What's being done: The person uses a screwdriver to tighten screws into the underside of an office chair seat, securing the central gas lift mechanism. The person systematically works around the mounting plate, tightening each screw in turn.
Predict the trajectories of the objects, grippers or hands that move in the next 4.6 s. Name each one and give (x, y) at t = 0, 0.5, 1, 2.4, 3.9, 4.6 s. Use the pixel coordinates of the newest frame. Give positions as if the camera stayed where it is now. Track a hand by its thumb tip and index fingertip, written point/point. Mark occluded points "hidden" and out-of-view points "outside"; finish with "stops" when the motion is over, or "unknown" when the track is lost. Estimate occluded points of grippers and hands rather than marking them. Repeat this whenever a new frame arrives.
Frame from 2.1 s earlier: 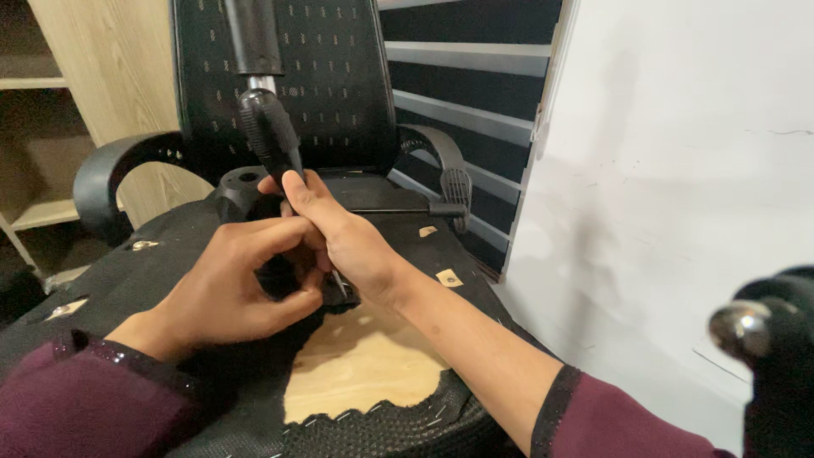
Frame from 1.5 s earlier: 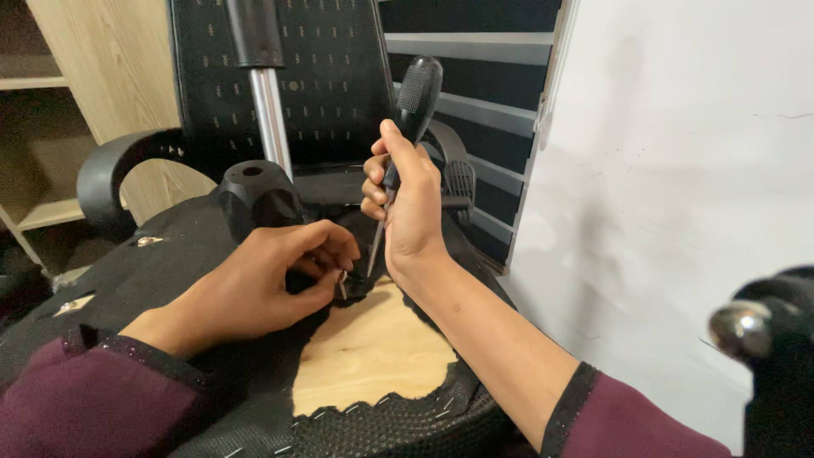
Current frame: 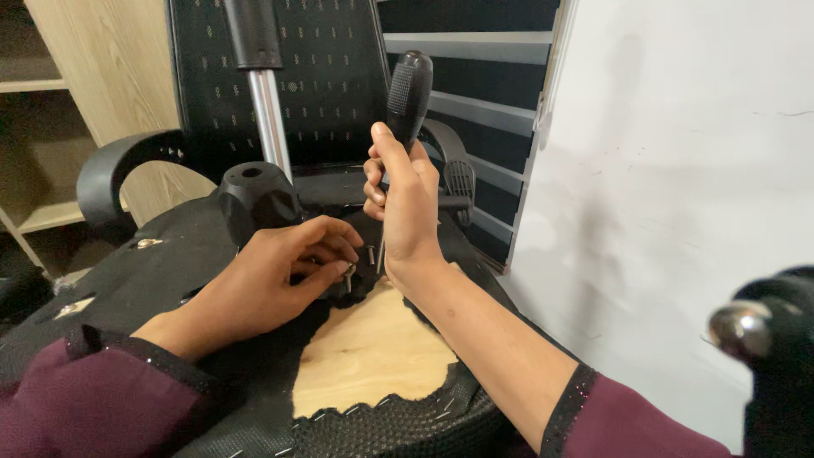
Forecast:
black-handled screwdriver: (396, 155) (394, 154) (396, 154) (415, 153) (419, 142) (426, 135)
silver screw with washer: (348, 275) (353, 281) (353, 281) (362, 284) (372, 274) (372, 274)
left hand: (341, 270)/(359, 240) (345, 280)/(361, 249) (350, 285)/(361, 255) (369, 301)/(372, 267) (241, 242)/(254, 201) (246, 235)/(263, 201)
right hand: (380, 130)/(377, 155) (376, 130)/(374, 155) (381, 127)/(378, 155) (399, 126)/(392, 147) (402, 112)/(396, 146) (421, 104)/(410, 135)

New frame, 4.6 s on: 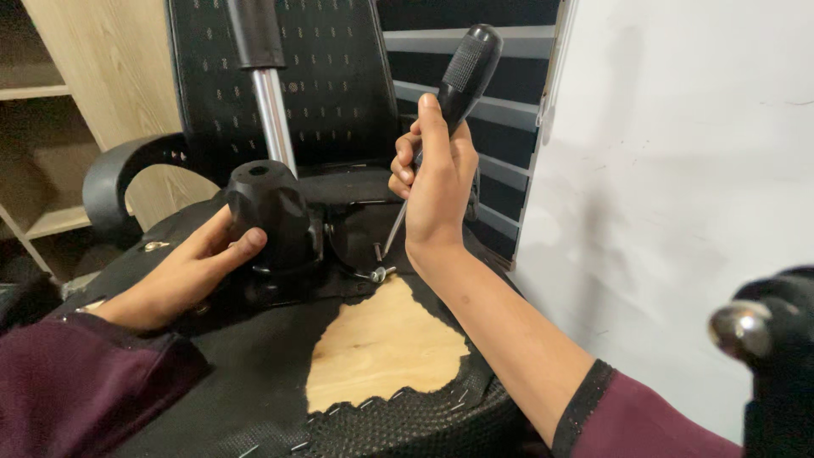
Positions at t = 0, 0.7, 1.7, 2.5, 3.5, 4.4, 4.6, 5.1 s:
black-handled screwdriver: (436, 131) (351, 114) (82, 164) (122, 182) (140, 184) stops
black chair seat with gas lift mechanism: (286, 300) (274, 302) (261, 308) stops
left hand: (256, 234)/(272, 201) (249, 231)/(271, 205) (157, 228)/(188, 218) (154, 274)/(193, 256) (165, 272)/(189, 275) (163, 274)/(190, 276) (163, 272)/(192, 271) (172, 277)/(189, 275)
right hand: (431, 100)/(419, 132) (336, 78)/(337, 129) (46, 136)/(59, 126) (80, 172)/(88, 165) (117, 191)/(128, 176) (78, 211)/(131, 185) (69, 210)/(126, 167) (101, 201)/(124, 162)

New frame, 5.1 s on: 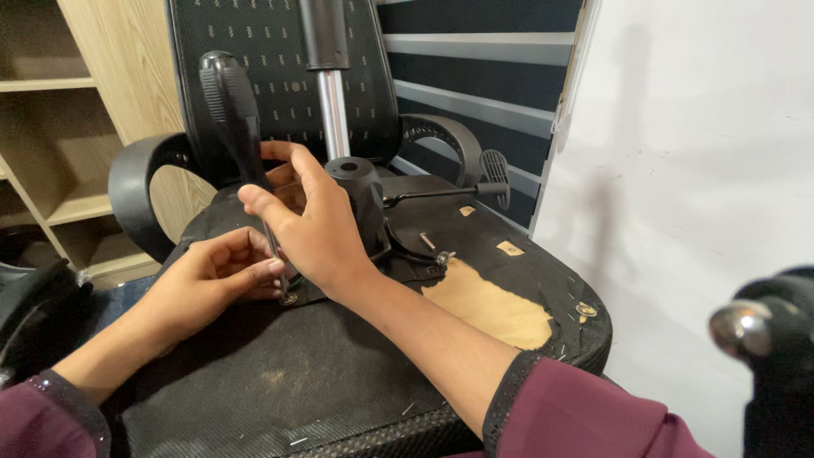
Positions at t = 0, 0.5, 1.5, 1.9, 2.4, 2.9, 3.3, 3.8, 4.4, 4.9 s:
right hand: (248, 189)/(255, 155) (241, 193)/(253, 157) (253, 190)/(262, 153) (237, 185)/(255, 156) (255, 185)/(265, 158) (229, 198)/(253, 161) (257, 186)/(252, 159) (229, 199)/(246, 166) (233, 191)/(259, 167) (268, 179)/(259, 158)

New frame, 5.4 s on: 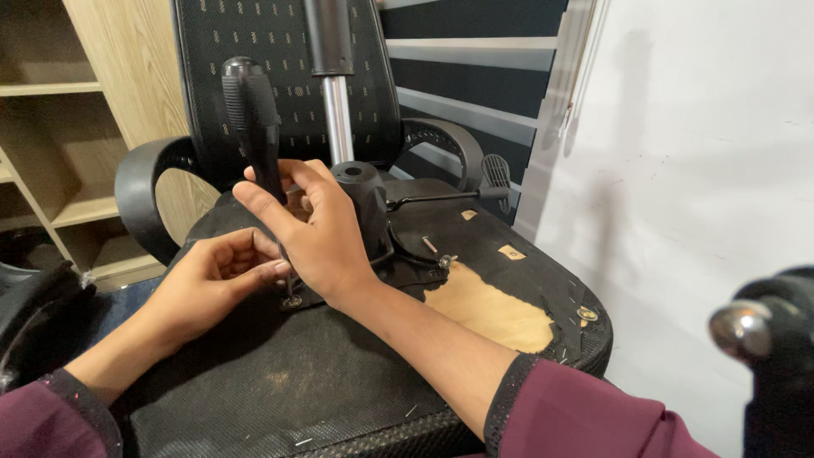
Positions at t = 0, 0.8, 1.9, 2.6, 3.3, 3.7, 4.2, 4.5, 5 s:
left hand: (280, 266)/(285, 264) (285, 274)/(287, 271) (301, 295)/(299, 281) (304, 295)/(301, 290) (302, 302)/(300, 294) (290, 307)/(305, 279) (302, 300)/(295, 287) (286, 295)/(300, 283) (291, 303)/(295, 283)
right hand: (246, 192)/(254, 179) (247, 194)/(255, 172) (261, 174)/(265, 151) (261, 178)/(265, 159) (254, 183)/(272, 149) (240, 195)/(266, 151) (244, 185)/(262, 157) (253, 183)/(264, 153) (248, 179)/(264, 151)

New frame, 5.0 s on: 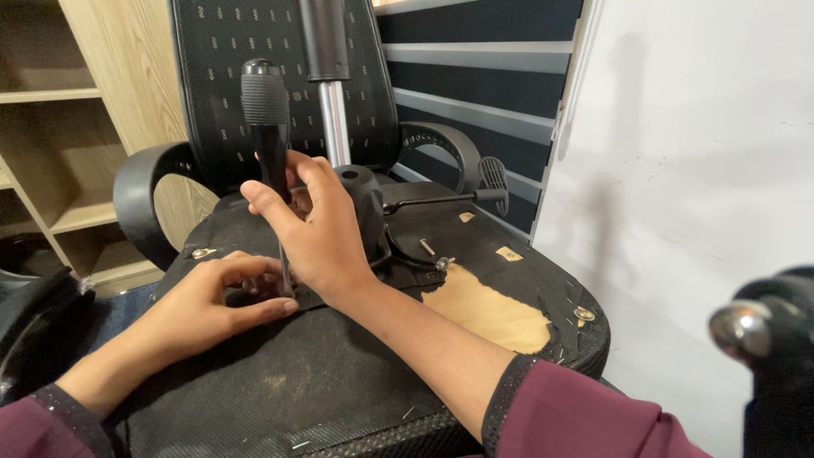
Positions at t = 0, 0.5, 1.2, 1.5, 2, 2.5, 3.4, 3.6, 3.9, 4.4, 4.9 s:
black-handled screwdriver: (275, 178) (276, 182) (281, 179) (275, 178) (272, 176) (278, 171) (304, 182) (286, 182) (288, 183) (294, 185) (298, 186)
left hand: (291, 308)/(295, 287) (296, 309)/(299, 289) (297, 304)/(300, 280) (287, 303)/(303, 281) (296, 303)/(301, 284) (306, 297)/(300, 282) (290, 261)/(304, 256) (289, 264)/(298, 260) (290, 268)/(285, 270) (278, 257)/(300, 248) (284, 261)/(296, 259)
right hand: (247, 185)/(264, 158) (264, 178)/(276, 146) (283, 169)/(289, 130) (255, 176)/(268, 137) (281, 177)/(277, 133) (253, 191)/(276, 137) (306, 106)/(302, 66) (284, 104)/(279, 56) (275, 93)/(277, 70) (314, 94)/(304, 73) (316, 93)/(301, 69)

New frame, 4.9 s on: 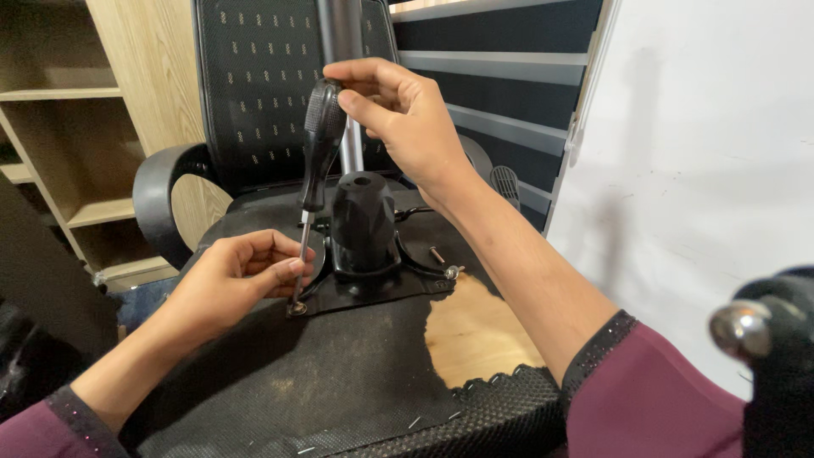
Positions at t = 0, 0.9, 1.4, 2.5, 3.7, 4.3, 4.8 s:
black-handled screwdriver: (314, 190) (337, 192) (331, 187) (336, 192) (327, 191) (325, 191) (334, 194)
right hand: (338, 99)/(324, 75) (365, 121)/(365, 84) (362, 116)/(355, 69) (363, 117)/(362, 78) (344, 103)/(347, 73) (342, 105)/(338, 64) (356, 104)/(350, 80)

